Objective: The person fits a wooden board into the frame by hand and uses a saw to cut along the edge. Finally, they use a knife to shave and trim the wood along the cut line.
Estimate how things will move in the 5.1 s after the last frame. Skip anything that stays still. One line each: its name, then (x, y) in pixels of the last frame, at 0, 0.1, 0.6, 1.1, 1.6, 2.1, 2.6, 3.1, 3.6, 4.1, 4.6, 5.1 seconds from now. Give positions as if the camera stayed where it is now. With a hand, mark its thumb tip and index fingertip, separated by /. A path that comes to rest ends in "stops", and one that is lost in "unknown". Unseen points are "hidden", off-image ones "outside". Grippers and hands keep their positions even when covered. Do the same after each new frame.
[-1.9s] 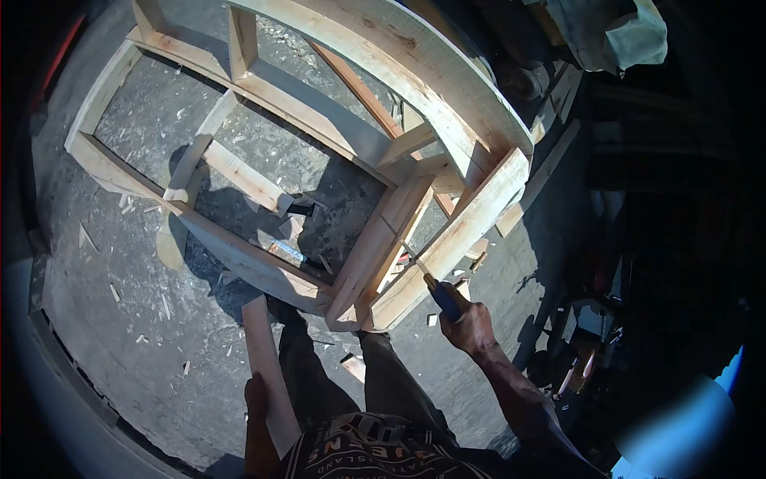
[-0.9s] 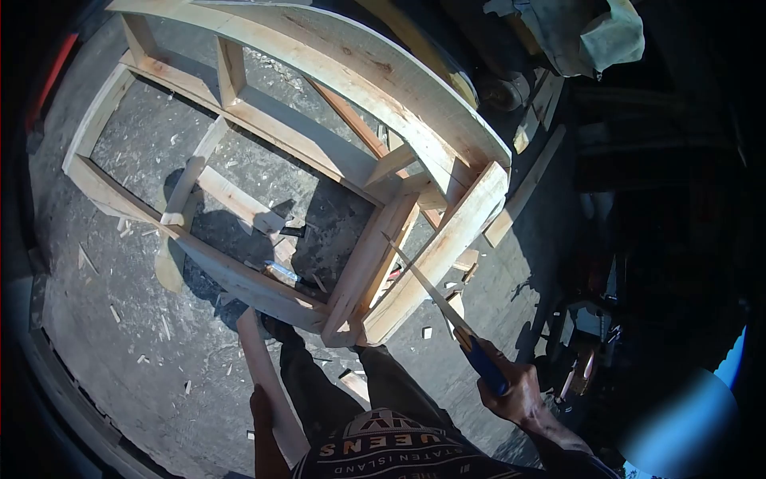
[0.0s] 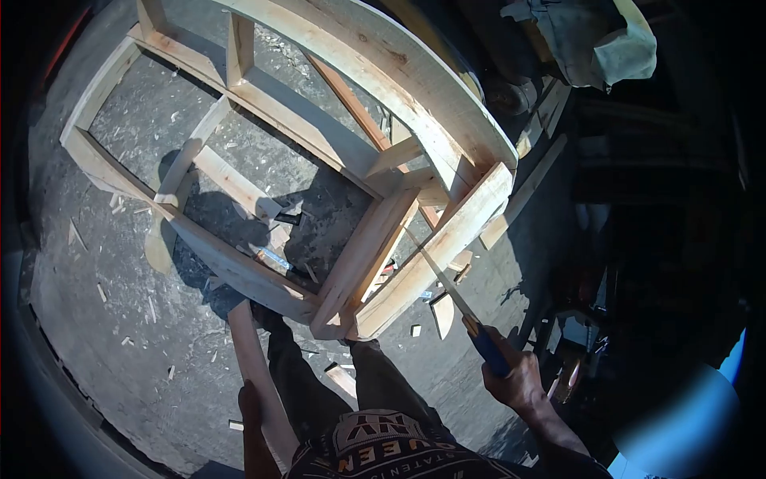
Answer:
hand saw with blue handle: (457, 299) (444, 281) (422, 325) (455, 330) (422, 278) (405, 338) (413, 351) (412, 337) (387, 300) (423, 364) (399, 335) (420, 353)
flat wooden board: (257, 381) (256, 379) (250, 383) (246, 390) (245, 389) (241, 394) (238, 390) (240, 395) (256, 389) (258, 388) (256, 399) (257, 400)
left hand: (247, 377)/(260, 384) (245, 370)/(257, 375) (237, 378)/(247, 387) (233, 384)/(243, 394) (235, 393)/(248, 401) (230, 390)/(243, 398) (225, 389)/(238, 394) (225, 390)/(239, 395) (243, 387)/(254, 396) (247, 385)/(253, 395) (248, 398)/(251, 408) (246, 400)/(255, 406)
right hand: (489, 354)/(486, 323) (471, 334)/(472, 299) (454, 383)/(457, 345) (483, 384)/(485, 347) (449, 318)/(448, 294) (441, 398)/(440, 359) (446, 406)/(442, 373) (447, 391)/(444, 357) (415, 347)/(409, 324) (456, 419)/(453, 391) (430, 388)/(425, 360) (448, 397)/(445, 368)

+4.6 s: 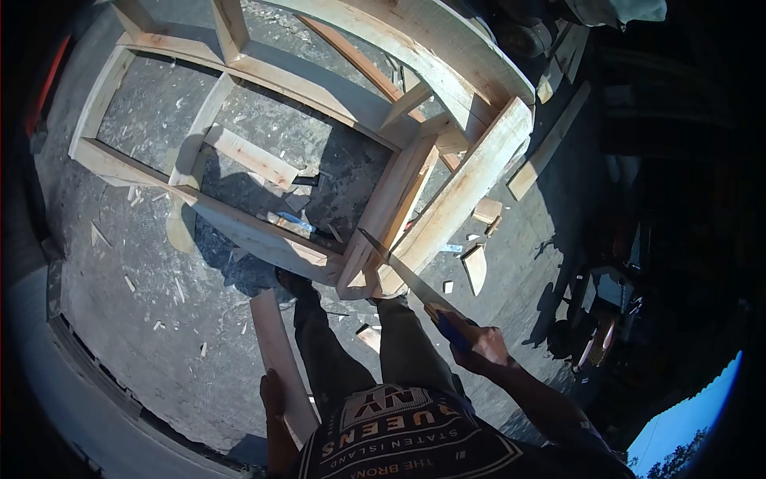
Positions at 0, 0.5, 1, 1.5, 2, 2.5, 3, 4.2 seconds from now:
hand saw with blue handle: (419, 287) (441, 306) (399, 264) (399, 263) (432, 306) (430, 300) (381, 272) (376, 268)
flat wooden board: (280, 365) (281, 367) (296, 357) (285, 355) (294, 355) (301, 367) stops
left hand: (271, 365)/(275, 375) (270, 368)/(280, 373) (283, 354)/(285, 362) (276, 358)/(281, 367) (281, 353)/(283, 363) (286, 365)/(291, 373) (291, 372)/(295, 380) (294, 373)/(297, 380)
right hand: (454, 346)/(449, 314) (473, 356)/(468, 323) (434, 316)/(427, 284) (432, 317)/(424, 280) (473, 361)/(468, 325) (469, 344)/(461, 312) (421, 314)/(411, 283) (414, 305)/(404, 280)

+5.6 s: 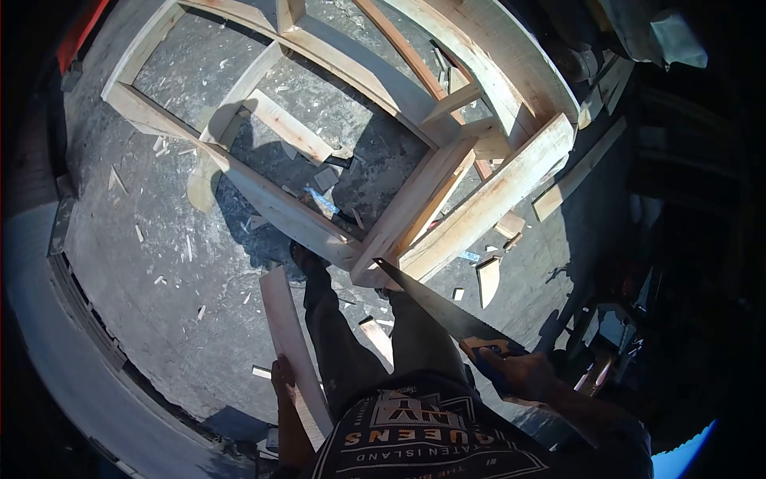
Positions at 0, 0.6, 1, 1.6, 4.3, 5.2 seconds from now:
hand saw with blue handle: (452, 319) (587, 299) (463, 261) hidden hidden hidden
flat wooden board: (292, 353) (262, 301) (270, 284) (276, 276) (266, 307) (260, 300)
long knife with black handle: (328, 206) (328, 206) (328, 206) (327, 206) (489, 197) (473, 208)
left hand: (279, 352)/(288, 361) (253, 302)/(248, 313) (257, 306)/(250, 316) (251, 288)/(254, 309) (253, 320)/(252, 326) (243, 320)/(242, 327)
right hand: (495, 378)/(485, 346) (529, 323)/(576, 315) (448, 286)/(457, 272) (344, 209)/(347, 206) (497, 210)/(506, 210) (472, 228)/(476, 238)

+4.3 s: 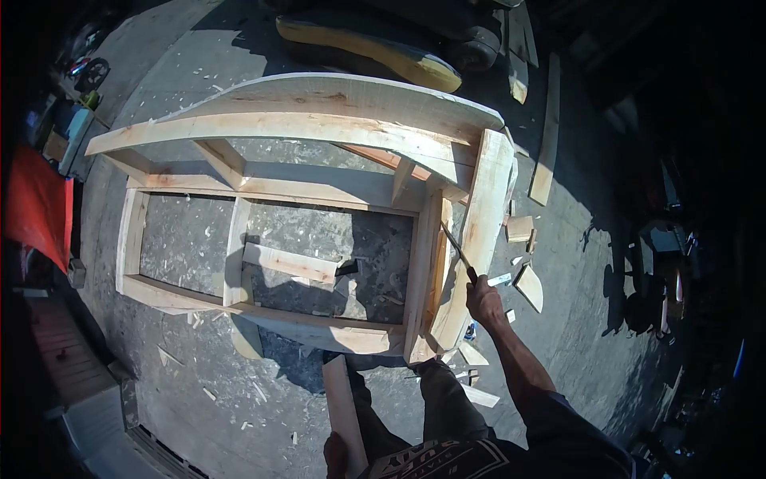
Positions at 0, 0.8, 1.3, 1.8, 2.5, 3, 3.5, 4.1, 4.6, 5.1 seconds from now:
flat wooden board: (342, 417) (336, 413) (331, 415) (338, 419) (341, 414) (322, 423) (355, 419) (331, 429) (352, 426) (336, 432)
long knife with black handle: (462, 256) (461, 263) (460, 265) (462, 271) (661, 170) (447, 285) (461, 292) (477, 275) (451, 304) (588, 227)
left hand: (336, 431)/(338, 435) (328, 434)/(330, 439) (326, 437)/(328, 442) (328, 435)/(329, 443) (333, 428)/(332, 435) (316, 438)/(320, 442) (338, 434)/(337, 438) (325, 443)/(326, 450) (338, 441)/(337, 448) (328, 442)/(327, 451)
right hand: (474, 262)/(483, 256) (468, 281)/(478, 285) (465, 287)/(473, 292) (481, 289)/(488, 289) (594, 223)/(574, 215) (433, 304)/(444, 309) (474, 292)/(477, 300) (483, 298)/(480, 308) (441, 321)/(444, 331) (539, 277)/(525, 282)

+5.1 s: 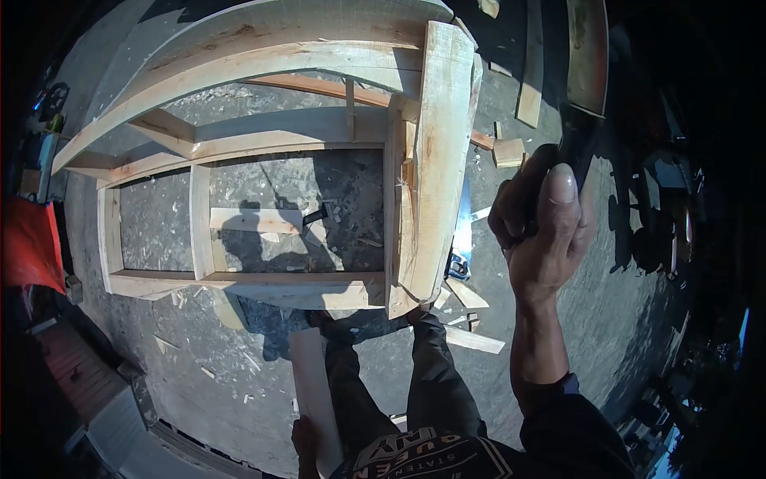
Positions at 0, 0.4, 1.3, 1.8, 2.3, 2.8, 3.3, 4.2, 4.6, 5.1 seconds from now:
flat wooden board: (314, 401) (324, 396) (319, 389) (303, 395) (309, 390) (324, 382) (302, 392) (297, 394) (306, 396) (306, 387)
long knife with black handle: (585, 78) (411, 255) (449, 233) (412, 257) (406, 263) (431, 222) (433, 206) (404, 271) (412, 248) (431, 196)
thin split strip of wood: (406, 234) (406, 234) (406, 234) (406, 234) (399, 222) (403, 232) (403, 232) (391, 233) (400, 229) (378, 224)
left hand: (304, 414)/(307, 423) (308, 409)/(311, 416) (308, 411)/(308, 418) (294, 426)/(297, 433) (303, 414)/(304, 424) (312, 403)/(308, 413) (292, 411)/(296, 419) (290, 413)/(294, 421) (298, 417)/(301, 426) (294, 406)/(295, 416)
right hand: (509, 183)/(489, 196) (398, 276)/(407, 285) (472, 291)/(470, 298) (405, 281)/(412, 291) (384, 278)/(384, 284) (445, 258)/(445, 255) (458, 276)/(467, 274) (395, 294)/(395, 299) (414, 271)/(416, 281) (457, 269)/(445, 271)

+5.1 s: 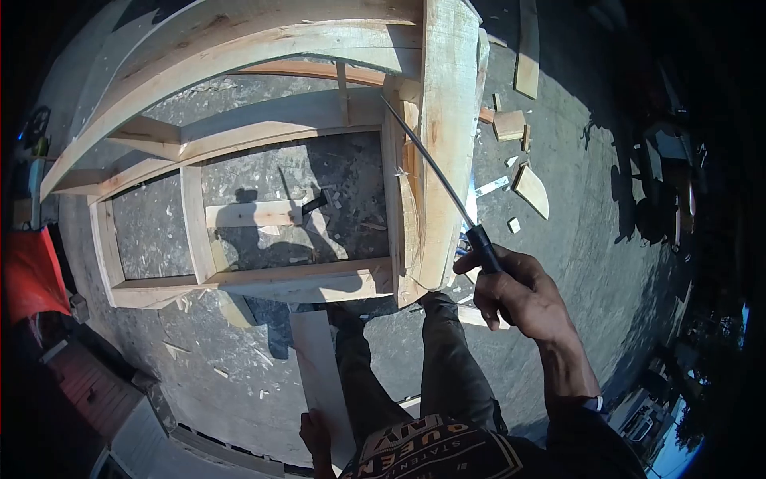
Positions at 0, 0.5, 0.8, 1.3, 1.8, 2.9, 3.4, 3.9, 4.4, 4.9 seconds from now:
flat wooden board: (322, 386) (321, 388) (311, 387) (312, 390) (307, 388) (316, 392) (313, 395) (308, 390) (314, 384) (294, 387)
long knife with black handle: (449, 192) (428, 231) (424, 277) (395, 191) (397, 278) (428, 275) (421, 276) (427, 337) (416, 102) outside
left hand: (312, 407)/(314, 416) (309, 408)/(312, 417) (304, 408)/(309, 416) (305, 413)/(311, 421) (301, 415)/(307, 424) (308, 414)/(312, 423) (306, 411)/(311, 420) (301, 414)/(306, 423) (303, 405)/(310, 413) (293, 412)/(302, 418)
right hand: (482, 275)/(468, 275) (457, 279)/(455, 279) (419, 302)/(424, 309) (401, 268)/(412, 268) (411, 321)/(422, 318) (433, 282)/(444, 281) (432, 291)/(436, 294) (429, 339)/(435, 338) (445, 171)/(453, 182) (417, 107)/(434, 118)

